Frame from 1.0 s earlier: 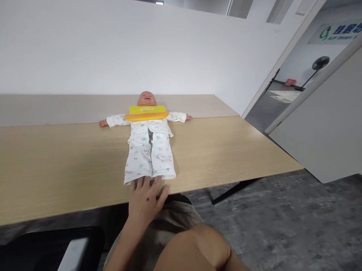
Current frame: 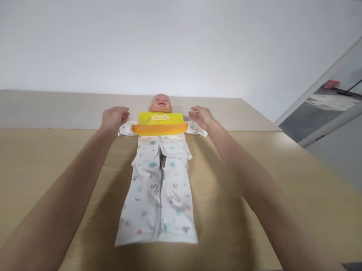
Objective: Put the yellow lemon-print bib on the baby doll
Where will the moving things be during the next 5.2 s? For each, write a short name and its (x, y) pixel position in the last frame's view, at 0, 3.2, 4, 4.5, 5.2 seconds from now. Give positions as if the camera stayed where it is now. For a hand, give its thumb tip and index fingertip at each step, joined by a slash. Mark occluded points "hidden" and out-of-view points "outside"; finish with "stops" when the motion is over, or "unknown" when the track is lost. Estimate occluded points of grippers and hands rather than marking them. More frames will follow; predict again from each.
yellow lemon-print bib: (161, 123) (155, 257) outside (158, 254) (160, 238)
baby doll in white pajamas: (161, 147) (164, 185) (163, 191) (170, 183) (161, 173)
left hand: (127, 111)/(128, 112) (146, 175)/(150, 158) (150, 184)/(157, 173) (151, 186)/(158, 174) (142, 180)/(151, 162)
right hand: (192, 109)/(192, 109) (192, 219)/(178, 199) (197, 255)/(177, 218) unknown

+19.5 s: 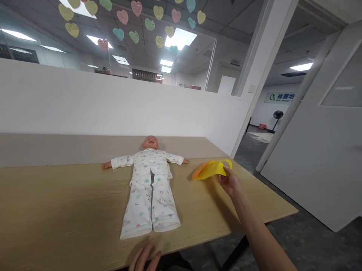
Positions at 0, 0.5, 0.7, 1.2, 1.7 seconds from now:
yellow lemon-print bib: (210, 169) (197, 228) (181, 228) (158, 167) (149, 155)
right hand: (222, 168)/(222, 167) (214, 171)/(208, 183) (201, 175)/(190, 178) (174, 126)/(169, 134) (163, 129)/(161, 131)

